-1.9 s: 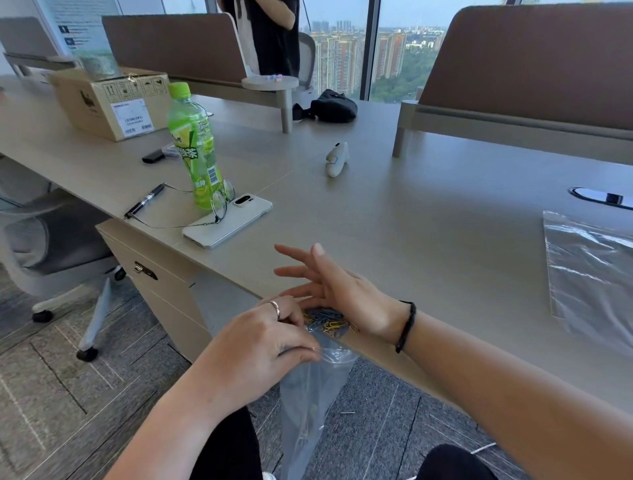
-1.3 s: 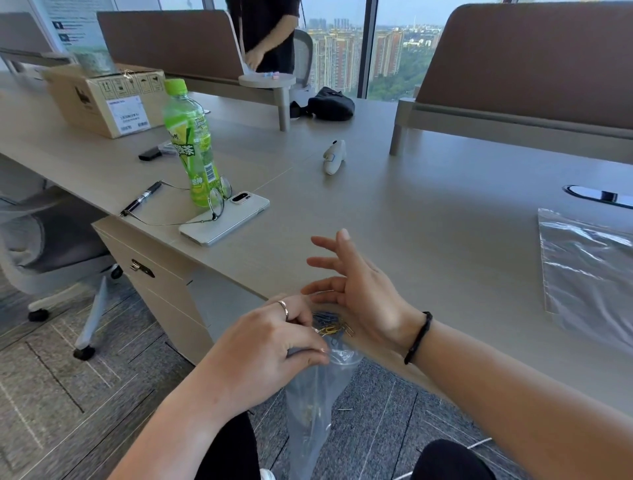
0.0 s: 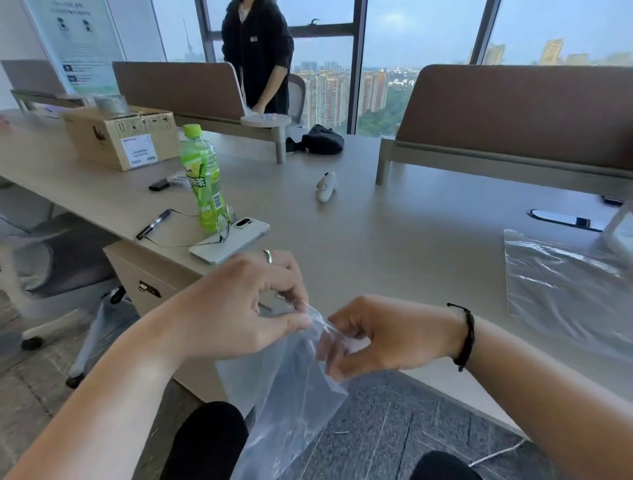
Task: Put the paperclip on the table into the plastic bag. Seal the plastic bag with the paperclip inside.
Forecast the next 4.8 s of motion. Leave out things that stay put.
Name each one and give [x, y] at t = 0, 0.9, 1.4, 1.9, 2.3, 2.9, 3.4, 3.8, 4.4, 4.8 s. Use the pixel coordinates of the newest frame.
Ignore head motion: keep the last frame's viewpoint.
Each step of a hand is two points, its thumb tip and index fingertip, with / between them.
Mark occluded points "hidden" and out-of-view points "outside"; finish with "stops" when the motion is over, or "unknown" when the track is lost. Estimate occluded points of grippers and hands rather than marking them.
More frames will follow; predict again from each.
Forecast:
bunch of colored paperclips: hidden [546, 426] [482, 384] [457, 369] [455, 354] stops
clear zip plastic bag: [292, 401] [525, 282] [438, 316] [433, 296] [433, 287] stops
left hand: [310, 321]/[301, 323] [453, 145]/[432, 159] [414, 215]/[415, 221] [409, 211]/[406, 208] [427, 214]/[424, 199] [437, 320]/[443, 258] [429, 334]/[440, 260] [432, 319]/[441, 264] [443, 247]/[441, 235] [444, 254]/[443, 232]
right hand: [329, 370]/[317, 361] outside [505, 238]/[516, 247] [513, 231]/[525, 220] [432, 283]/[417, 268] [429, 297]/[425, 261] [429, 294]/[425, 261] [435, 263]/[435, 245] [445, 247]/[441, 243] [436, 238]/[438, 239]

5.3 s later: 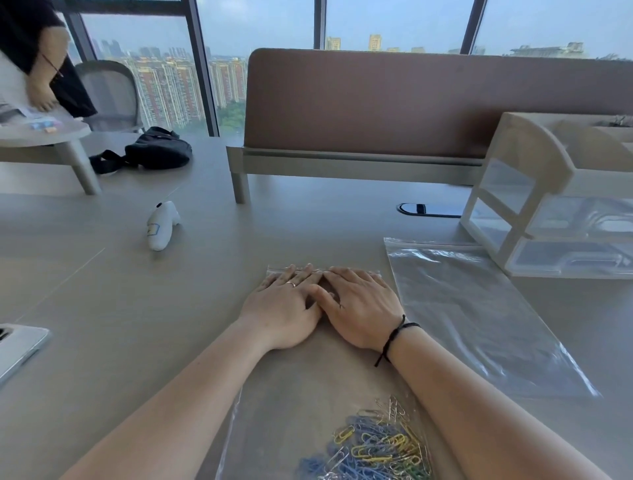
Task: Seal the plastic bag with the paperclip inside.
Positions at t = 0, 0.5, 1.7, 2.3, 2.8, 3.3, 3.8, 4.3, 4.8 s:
left hand: [325, 293]/[321, 265] [320, 287]/[315, 261] [320, 289]/[317, 276] [323, 294]/[325, 268] [311, 280]/[285, 284] [326, 291]/[302, 269] [347, 300]/[326, 267] [342, 304]/[324, 268] [349, 285]/[324, 264]
right hand: [312, 285]/[320, 273] [318, 288]/[326, 268] [325, 288]/[337, 271] [310, 282]/[321, 288] [343, 282]/[362, 296] [343, 281]/[363, 294] [341, 278]/[352, 281] [332, 284]/[331, 274] [323, 280]/[324, 275]

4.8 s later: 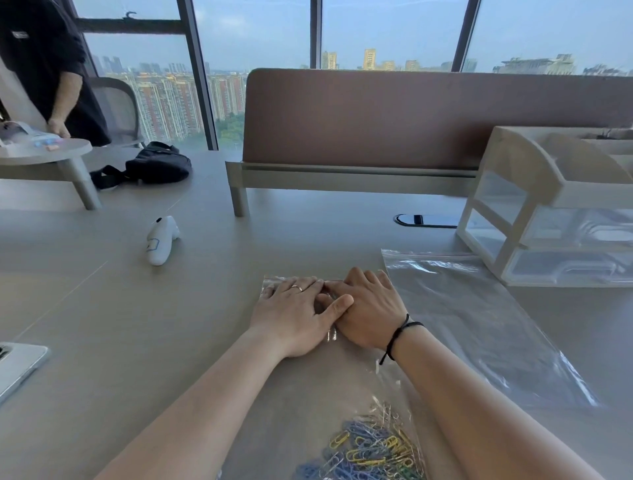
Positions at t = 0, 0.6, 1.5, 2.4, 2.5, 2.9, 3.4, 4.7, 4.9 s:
left hand: [348, 298]/[323, 277] [303, 284]/[297, 277] [295, 291]/[283, 261] [352, 293]/[351, 292] [350, 293]/[350, 292] [349, 279]/[350, 278] [362, 272]/[360, 278] [305, 269]/[297, 277] [285, 268]/[280, 274]
right hand: [322, 293]/[323, 287] [362, 284]/[364, 302] [353, 294]/[351, 288] [357, 297]/[361, 297] [359, 298]/[366, 299] [368, 286]/[378, 288] [377, 281]/[383, 282] [392, 275]/[398, 284] [399, 271]/[403, 281]

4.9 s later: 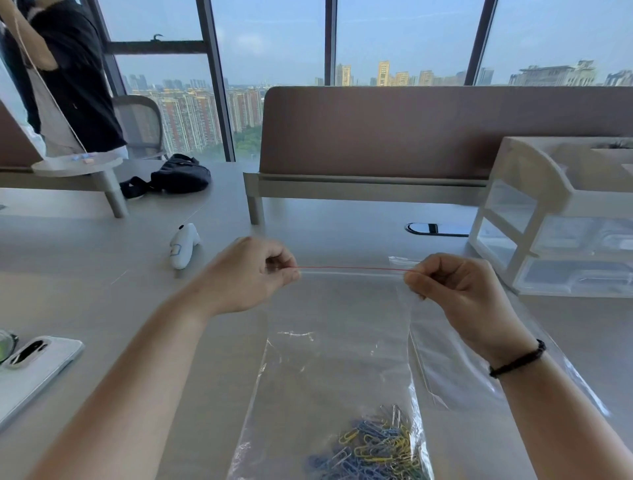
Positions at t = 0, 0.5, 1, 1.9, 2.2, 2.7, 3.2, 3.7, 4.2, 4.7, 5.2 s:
bunch of colored paperclips: [371, 447] [371, 447] [370, 451] [372, 459] [372, 460] [373, 457] [349, 426] [317, 358] [307, 363] [282, 318] [286, 314]
clear zip plastic bag: [336, 374] [333, 374] [329, 371] [312, 370] [315, 373] [314, 368] [312, 331] [297, 319] [300, 330] [273, 295] [274, 290]
left hand: [298, 272]/[294, 278] [265, 268]/[260, 275] [289, 265]/[288, 267] [247, 248]/[249, 253] [254, 249]/[256, 255] [243, 245]/[247, 253] [247, 210]/[247, 215] [230, 268]/[228, 268] [244, 354]/[247, 339] [245, 308]/[261, 302] [248, 321]/[263, 295]
right hand: [407, 276]/[410, 285] [413, 277]/[415, 287] [304, 258]/[301, 252] [343, 262]/[344, 270] [355, 274]/[357, 278] [373, 262]/[385, 271] [380, 221]/[378, 230] [358, 269]/[356, 268] [346, 384]/[352, 361] [316, 317]/[309, 310] [323, 317]/[311, 297]

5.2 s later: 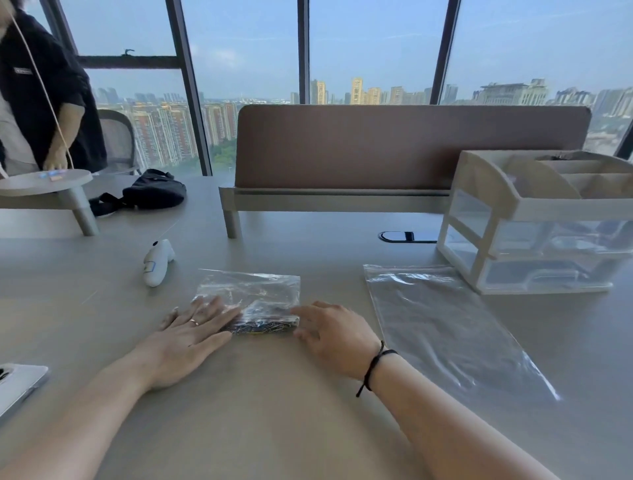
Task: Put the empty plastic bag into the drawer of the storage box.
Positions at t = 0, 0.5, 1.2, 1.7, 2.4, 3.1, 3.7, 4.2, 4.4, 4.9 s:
bunch of colored paperclips: [263, 326] [246, 323] stops
clear zip plastic bag: [251, 302] [221, 299] stops
empty clear zip plastic bag: [445, 329] [445, 329] [445, 329] [445, 329] [454, 327] [475, 352] [449, 324] [436, 341] [435, 341] [444, 343]
clear plastic storage box drawer: [539, 270] [539, 270] [539, 270] [544, 277] [615, 318] outside stops
left hand: [225, 334]/[239, 308] [384, 326]/[376, 304] [459, 403]/[451, 347] [459, 403]/[452, 348] [458, 378]/[456, 381] [474, 394]/[465, 397] [415, 333]/[415, 330] [394, 319]/[388, 306] [395, 321]/[384, 303] [437, 384]/[430, 360]
right hand: [299, 326]/[287, 307] [497, 319]/[497, 317] [598, 275]/[552, 294] [607, 276]/[563, 283] outside [534, 410]/[537, 383] [521, 318]/[519, 332] [489, 338]/[502, 315] [470, 359]/[478, 338] [457, 382]/[457, 346]

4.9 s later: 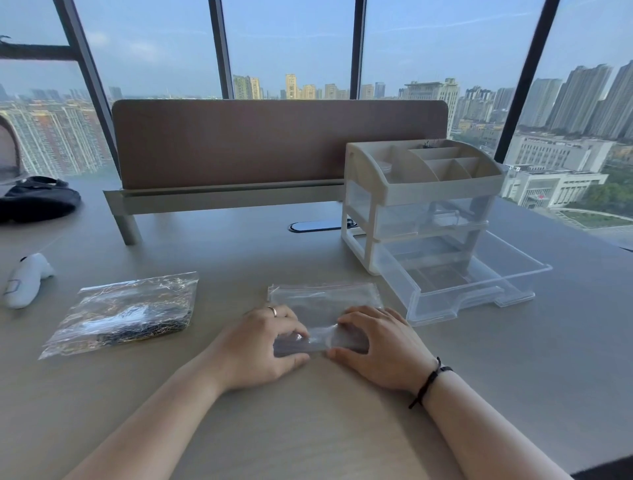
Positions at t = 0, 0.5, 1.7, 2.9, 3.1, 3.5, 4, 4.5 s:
empty clear zip plastic bag: [322, 317] [323, 310] [436, 248] [442, 261] [427, 255] [417, 247] [409, 244] [409, 244]
clear plastic storage box drawer: [459, 275] [459, 275] [459, 275] [460, 262] [442, 255] [429, 245] [421, 243] [418, 242]
left hand: [310, 354]/[309, 335] [299, 327]/[301, 330] [391, 240]/[386, 229] [421, 287]/[395, 247] [403, 272]/[367, 236] [379, 248]/[367, 230] [375, 241]/[368, 244] [368, 247]/[362, 241]
right hand: [328, 350]/[336, 319] [350, 335]/[344, 334] [469, 217]/[469, 230] [486, 234]/[498, 232] [470, 225]/[486, 221] [451, 227]/[495, 226] [445, 225]/[485, 218] [435, 238]/[480, 221]

